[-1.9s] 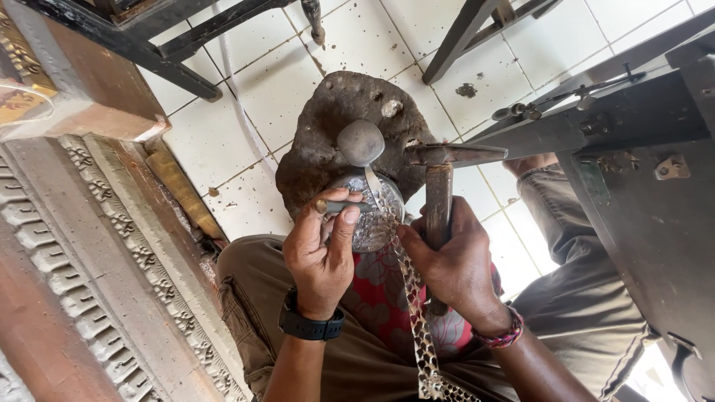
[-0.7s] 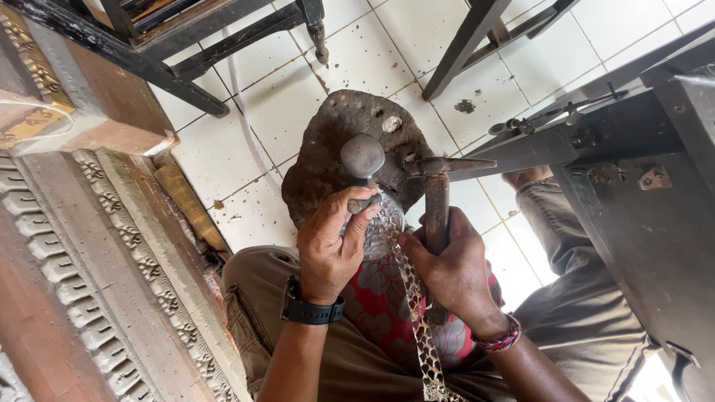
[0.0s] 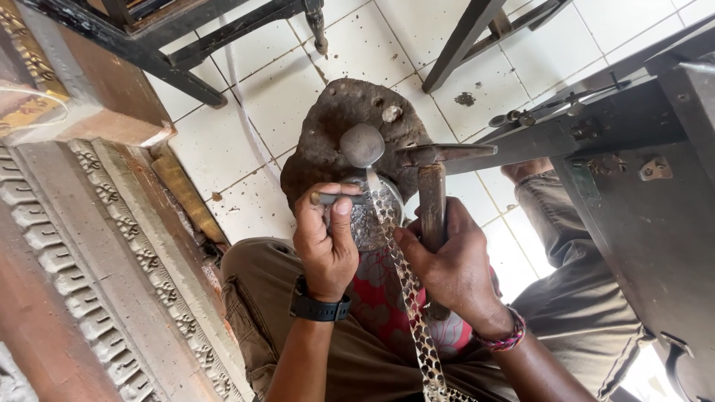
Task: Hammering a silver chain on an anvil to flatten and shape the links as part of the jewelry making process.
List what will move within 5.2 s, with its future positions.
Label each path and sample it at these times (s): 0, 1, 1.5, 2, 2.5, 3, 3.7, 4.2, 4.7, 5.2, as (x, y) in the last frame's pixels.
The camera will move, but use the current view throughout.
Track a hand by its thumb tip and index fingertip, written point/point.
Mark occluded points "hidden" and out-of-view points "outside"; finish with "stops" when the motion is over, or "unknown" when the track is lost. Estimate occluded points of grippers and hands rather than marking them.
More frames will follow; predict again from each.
wooden-handled hammer: (432, 203) (404, 141) (424, 177) stops
steel punch: (337, 199) (355, 302) (439, 365) outside outside outside outside outside outside outside
perforated silver chain strip: (418, 318) (431, 391) outside outside outside outside outside outside outside outside
left hand: (337, 201)/(338, 186) (384, 285)/(354, 297) (472, 367)/(449, 361) outside outside outside outside outside outside outside
right hand: (402, 235)/(422, 217) (400, 170)/(407, 115) (541, 361)/(464, 313) outside outside outside outside outside outside outside

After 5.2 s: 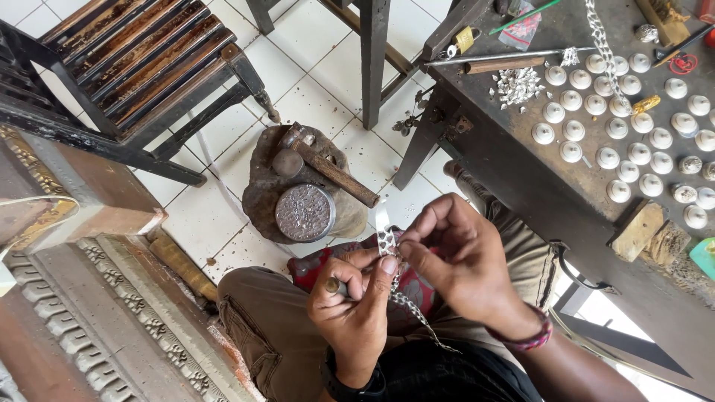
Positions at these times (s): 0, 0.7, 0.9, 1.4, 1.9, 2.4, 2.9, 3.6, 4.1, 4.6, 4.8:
steel punch: (340, 288) (335, 271) (333, 273) (336, 277) (335, 279) (342, 277) (348, 280) (332, 272) (250, 272) (229, 261) (253, 262)
perforated silver chain strip: (397, 291) (394, 283) (391, 285) (391, 287) (390, 287) (393, 283) (395, 285) (392, 276) (330, 282) (301, 266) (318, 264)
left hand: (386, 262)/(360, 297) (381, 256)/(354, 283) (379, 254)/(352, 287) (380, 251)/(355, 287) (376, 253)/(353, 290) (379, 252)/(357, 285) (384, 253)/(359, 288) (376, 252)/(347, 283) (292, 250)/(270, 281) (265, 241)/(246, 272) (276, 239)/(261, 271)
right hand: (404, 248)/(418, 239) (401, 245)/(412, 238) (397, 245)/(404, 236) (401, 243)/(405, 235) (398, 248)/(403, 239) (395, 245)/(401, 247) (400, 245)/(407, 231) (399, 236)/(396, 214) (371, 216)/(367, 217) (318, 200)/(309, 201) (336, 194)/(326, 194)

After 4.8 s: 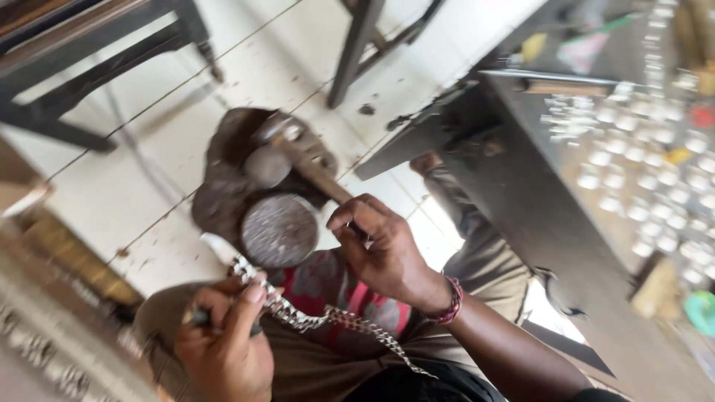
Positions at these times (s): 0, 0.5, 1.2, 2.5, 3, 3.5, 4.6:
steel punch: (221, 322) (288, 325) (316, 350) (242, 344) (210, 323) (217, 311) (377, 349)
perforated silver chain strip: (315, 320) (377, 327) (406, 350) (388, 339) (370, 316) (366, 313) (438, 340)
left hand: (254, 286)/(233, 335) (329, 296)/(302, 337) (375, 323)/(339, 365) (290, 289)/(263, 350) (252, 264)/(222, 323) (272, 256)/(237, 316) (434, 361)/(376, 370)
right hand: (341, 226)/(331, 228) (638, 123)/(622, 126) (417, 333)/(389, 343) (400, 330)/(367, 295) (386, 337)/(371, 310) (387, 327)/(373, 304) (457, 357)/(443, 357)

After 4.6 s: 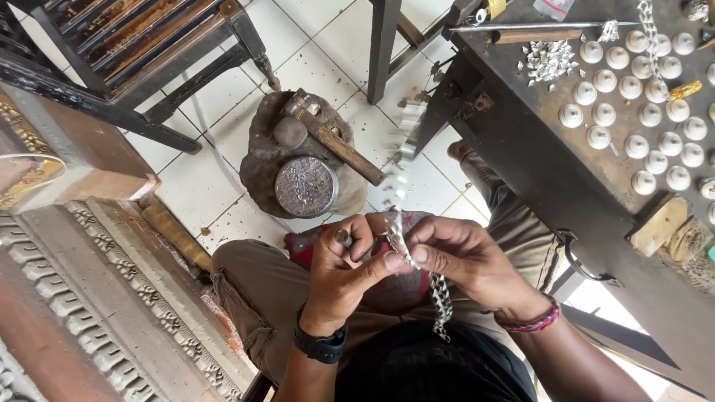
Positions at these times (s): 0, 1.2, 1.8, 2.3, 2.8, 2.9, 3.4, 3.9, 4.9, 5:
steel punch: (349, 243) (360, 249) (366, 242) (372, 242) (365, 248) (370, 253) (350, 244) (353, 233) stops
perforated silver chain strip: (399, 240) (408, 236) (410, 219) (413, 219) (414, 218) (418, 216) (413, 217) (405, 228) stops
left hand: (394, 255)/(350, 262) (405, 246)/(369, 267) (406, 235)/(373, 256) (414, 238)/(383, 257) (415, 238)/(379, 262) (418, 241)/(382, 263) (406, 238)/(363, 263) (406, 243)/(364, 256) (400, 242)/(358, 259) (400, 239)/(360, 258)
right hand: (413, 252)/(403, 255) (425, 260)/(425, 241) (439, 244)/(428, 238) (598, 73)/(587, 61) (442, 224)/(443, 202) (433, 231)/(434, 210) (427, 241)/(425, 223) (422, 255)/(425, 244) (420, 249)/(417, 227) (419, 246)/(417, 226)

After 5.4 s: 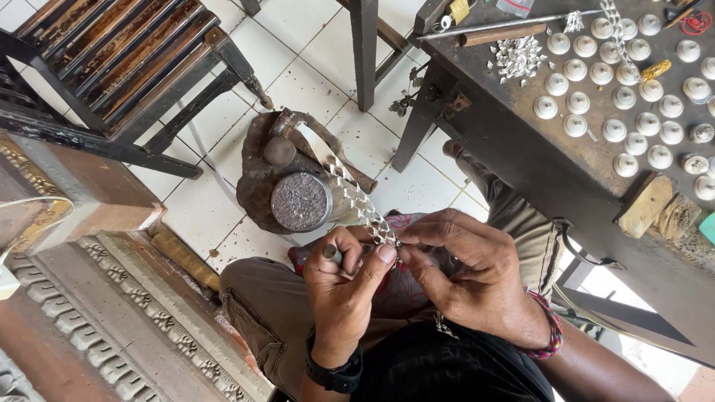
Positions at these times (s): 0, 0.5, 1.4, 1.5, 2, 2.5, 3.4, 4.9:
steel punch: (336, 257) (338, 262) (338, 261) (338, 261) (351, 249) (344, 241) (339, 241) (246, 200)
perforated silver chain strip: (385, 236) (388, 234) (392, 230) (394, 232) (385, 221) (378, 219) (378, 220) (328, 211)
left hand: (385, 248)/(350, 275) (388, 250)/(353, 277) (390, 247)/(355, 278) (390, 247)/(355, 277) (387, 231)/(364, 261) (377, 225)/(353, 250) (370, 221)/(345, 248) (248, 166)/(242, 190)
right hand: (402, 250)/(402, 240) (409, 241)/(402, 236) (418, 243)/(409, 235) (413, 244)/(407, 234) (413, 228)/(402, 226) (393, 227)/(389, 222) (549, 53)/(528, 46) (418, 266)/(395, 258)

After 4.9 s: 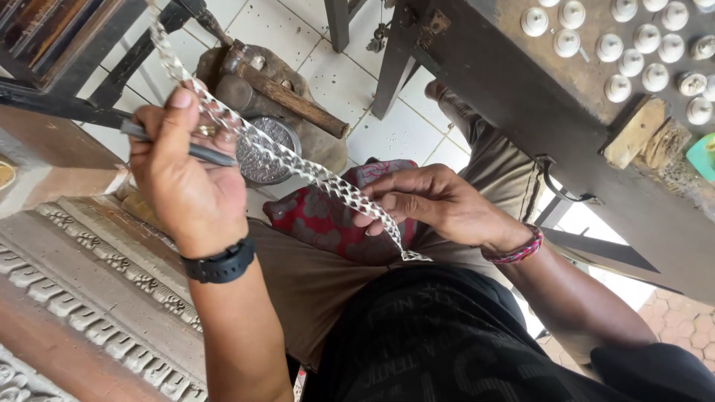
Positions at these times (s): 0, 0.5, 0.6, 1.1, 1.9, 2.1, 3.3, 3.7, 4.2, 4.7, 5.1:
steel punch: (179, 144) (157, 136) (154, 136) (145, 146) (154, 158) (141, 160) (179, 152) (307, 215) (310, 212) (312, 225) (312, 228)
perforated silver chain strip: (279, 153) (275, 159) (273, 158) (257, 157) (208, 135) (208, 136) (284, 139) (321, 81) (329, 61) (335, 43) (338, 44)
left hand: (176, 101)/(172, 131) (161, 86)/(154, 120) (157, 88)/(151, 113) (149, 99)/(141, 126) (163, 108)/(162, 153) (166, 106)/(159, 156) (192, 103)/(197, 129) (356, 205)/(351, 206) (346, 192)/(357, 194) (366, 217)/(365, 192) (360, 219)/(354, 195)
right hand: (384, 210)/(361, 204) (369, 238)/(358, 219) (371, 237)/(361, 224) (368, 232)/(366, 225) (368, 215)/(372, 207) (367, 226)/(369, 206) (344, 227)/(341, 216) (324, 126)/(335, 108) (322, 89)/(336, 79) (324, 71)/(345, 66) (329, 73)/(350, 66)

